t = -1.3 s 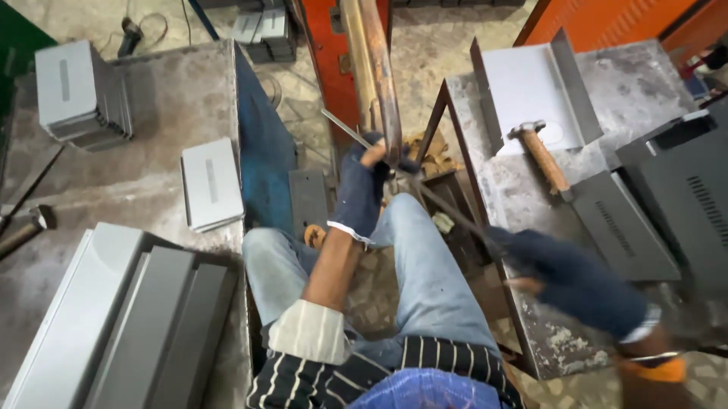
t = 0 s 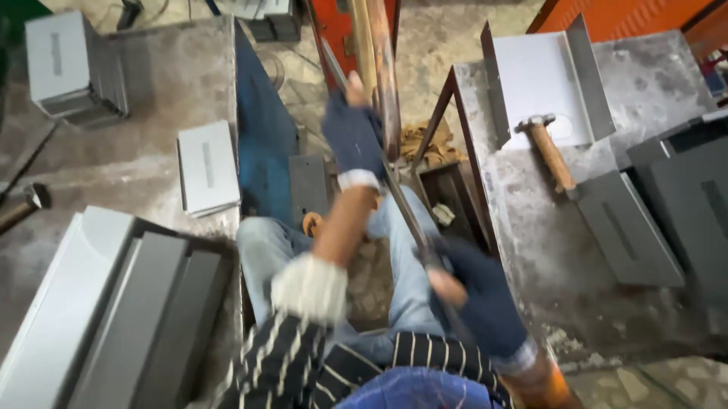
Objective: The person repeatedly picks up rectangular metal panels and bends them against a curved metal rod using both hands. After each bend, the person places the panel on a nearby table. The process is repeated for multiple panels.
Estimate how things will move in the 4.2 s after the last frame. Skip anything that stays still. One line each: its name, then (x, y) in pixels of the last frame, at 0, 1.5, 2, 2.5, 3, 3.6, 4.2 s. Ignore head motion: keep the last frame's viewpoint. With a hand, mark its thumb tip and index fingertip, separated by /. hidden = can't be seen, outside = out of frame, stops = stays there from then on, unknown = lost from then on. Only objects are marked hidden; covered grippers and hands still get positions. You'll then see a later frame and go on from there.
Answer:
flat metal file with black handle: (402, 202) (383, 185) (428, 209) (367, 171) (358, 163) (402, 195) (405, 213)
left hand: (353, 86)/(360, 111) (314, 62)/(339, 79) (374, 107)/(393, 120) (276, 171)/(292, 169) (282, 134)/(302, 116) (369, 85)/(391, 81) (381, 117)/(393, 119)
right hand: (435, 280)/(429, 248) (424, 265)/(427, 224) (482, 315)/(490, 271) (480, 175)/(451, 146) (457, 206)/(439, 160) (419, 228)/(402, 237) (416, 273)/(405, 276)

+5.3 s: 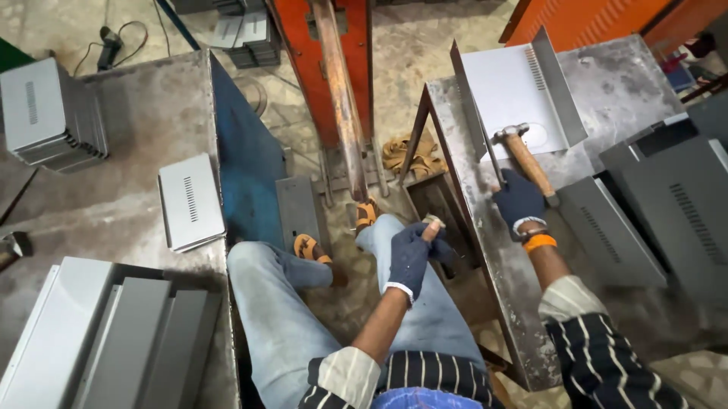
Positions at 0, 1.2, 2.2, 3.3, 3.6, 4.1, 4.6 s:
flat metal file with black handle: (495, 161) (482, 240) stops
large gray folded metal panel: (68, 335) outside outside (431, 169) (432, 161) (431, 158) (437, 169)
small gray vented metal plate: (191, 201) (191, 201) (191, 201) (191, 201) (191, 201) (182, 176) (167, 194)
left hand: (433, 224)/(439, 234) (105, 343)/outside (117, 354)/(5, 343) (346, 237)/(362, 252) (247, 194)/(231, 193) (209, 199)/(200, 202) (157, 265)/(163, 231)
right hand: (491, 188)/(499, 179) (256, 316)/(245, 305) (85, 380)/(61, 272) (418, 245)/(414, 228) (420, 239)/(415, 225) (420, 237)/(415, 225) (421, 246)/(414, 227)

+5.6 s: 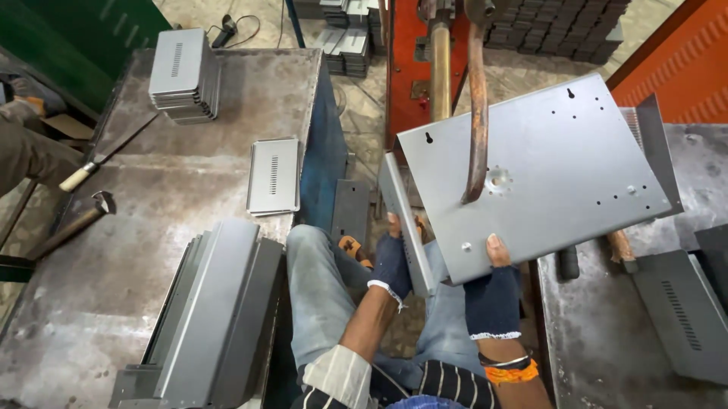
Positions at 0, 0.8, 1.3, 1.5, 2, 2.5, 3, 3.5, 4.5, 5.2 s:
large gray folded metal panel: (532, 176) (522, 165) (540, 129) (543, 125) (545, 112) (540, 122) (527, 155) (524, 136) (519, 133) (539, 124)
small gray vented metal plate: (406, 224) (423, 199) (435, 150) (439, 142) (441, 129) (436, 137) (467, 236) (507, 229) (516, 225) (543, 221)
left hand: (389, 216)/(412, 225) (447, 267)/(404, 197) (457, 239)/(419, 158) (461, 231)/(421, 152) (460, 218)/(421, 142) (458, 219)/(419, 150) (396, 181)/(395, 152) (429, 192)/(442, 170) (426, 204)/(431, 184) (457, 216)/(455, 189)
right hand: (495, 242)/(488, 229) (501, 233)/(490, 220) (504, 188)/(499, 172) (509, 183)/(500, 169) (507, 172)/(496, 159) (502, 181)/(495, 169) (540, 226)/(529, 210) (581, 188)/(562, 189) (578, 190)/(561, 183) (609, 169)/(576, 158)

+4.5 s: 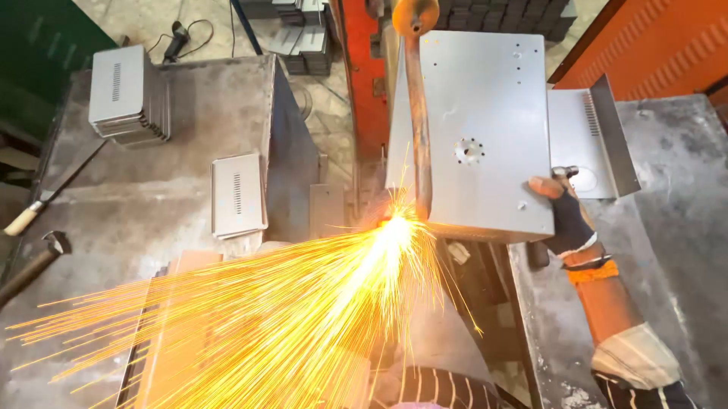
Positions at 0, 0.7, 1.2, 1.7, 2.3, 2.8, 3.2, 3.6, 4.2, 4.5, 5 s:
large gray folded metal panel: (472, 134) (490, 123) (462, 120) (439, 122) (405, 125) (409, 124) (455, 159) (448, 166) (438, 172) (439, 181) (440, 186)
small gray vented metal plate: (472, 233) (496, 225) (462, 221) (434, 223) (392, 221) (394, 218) (407, 235) (402, 251) (401, 261) (402, 268) (410, 274)
ball-peen hammer with wooden handle: (571, 191) (571, 191) (571, 191) (571, 191) (571, 191) (571, 191) (571, 191) (571, 191) (574, 202) (521, 315) (524, 370)
left hand: (388, 217)/(392, 195) (422, 224)/(415, 197) (394, 218)/(376, 186) (361, 216)/(349, 194) (323, 207)/(324, 197) (353, 211)/(336, 190) (405, 228)/(385, 200) (385, 243)/(369, 224) (376, 257)/(361, 228) (381, 259)/(362, 233) (399, 266)/(373, 244)
right hand: (537, 183)/(522, 177) (563, 160)/(532, 152) (535, 167)/(509, 156) (508, 172)/(490, 162) (466, 170)/(443, 161) (473, 174)/(457, 165) (484, 204)/(465, 194) (484, 202)/(483, 192) (552, 217)/(553, 217) (498, 282)/(507, 268) (493, 320)/(500, 288)

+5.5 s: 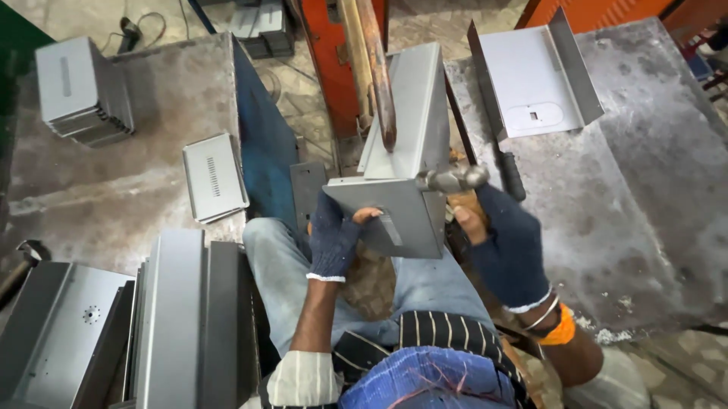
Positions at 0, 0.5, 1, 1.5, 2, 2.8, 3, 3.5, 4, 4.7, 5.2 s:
large gray folded metal panel: (405, 131) (404, 124) (402, 128) (412, 132) (446, 140) (483, 112) (482, 112) (488, 115) (475, 93) (474, 109) (391, 169)
small gray vented metal plate: (387, 220) (387, 214) (378, 212) (347, 180) (353, 161) (378, 159) (378, 160) (379, 167) (373, 144) (374, 163) (390, 204)
ball-peen hammer with wooden handle: (469, 216) (472, 207) (532, 190) (498, 116) stops
left hand: (375, 209)/(349, 194) (372, 206)/(350, 192) (359, 196)/(331, 178) (322, 158)/(315, 146) (361, 151)/(345, 100) (384, 158)/(365, 109) (385, 160)/(366, 112) (387, 164)/(367, 118) (353, 125)/(359, 97) (318, 136)/(363, 119) (321, 217)/(331, 199)
right hand: (462, 207)/(468, 186) (463, 195)/(466, 176) (509, 155)/(507, 170) (520, 106)/(524, 96) (408, 105)/(429, 116) (425, 86)/(453, 100) (424, 88)/(450, 101) (425, 102)/(453, 112) (414, 75)/(438, 85) (418, 102)/(444, 109) (469, 157)/(479, 191)

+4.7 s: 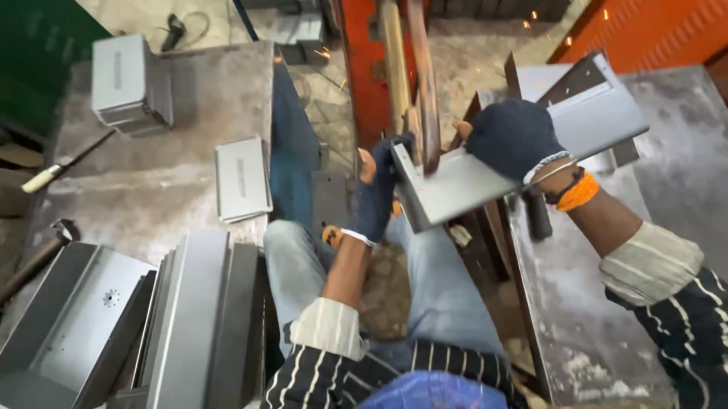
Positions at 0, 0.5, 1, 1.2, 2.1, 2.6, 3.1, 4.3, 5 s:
large gray folded metal panel: (518, 148) (423, 194) (350, 211) (330, 156) (329, 141) (330, 142) (330, 147) (343, 126) (466, 285)
small gray vented metal plate: (408, 187) (418, 228) (437, 228) (433, 193) (440, 166) (439, 167) (442, 164) (447, 160) (604, 299)
left hand: (358, 154)/(403, 142) (345, 230)/(357, 214) (384, 174)/(356, 197) (392, 138)/(370, 146) (382, 129)/(375, 128) (384, 123)/(372, 129) (386, 129)/(375, 130) (402, 118)/(387, 118) (562, 257)/(518, 277)
right hand: (462, 134)/(486, 144) (507, 195)/(511, 230) (480, 197)/(482, 169) (432, 196)/(444, 142) (422, 187)/(439, 139) (432, 187)/(440, 138) (436, 185)/(444, 138) (451, 154)/(448, 137) (603, 212)/(587, 239)

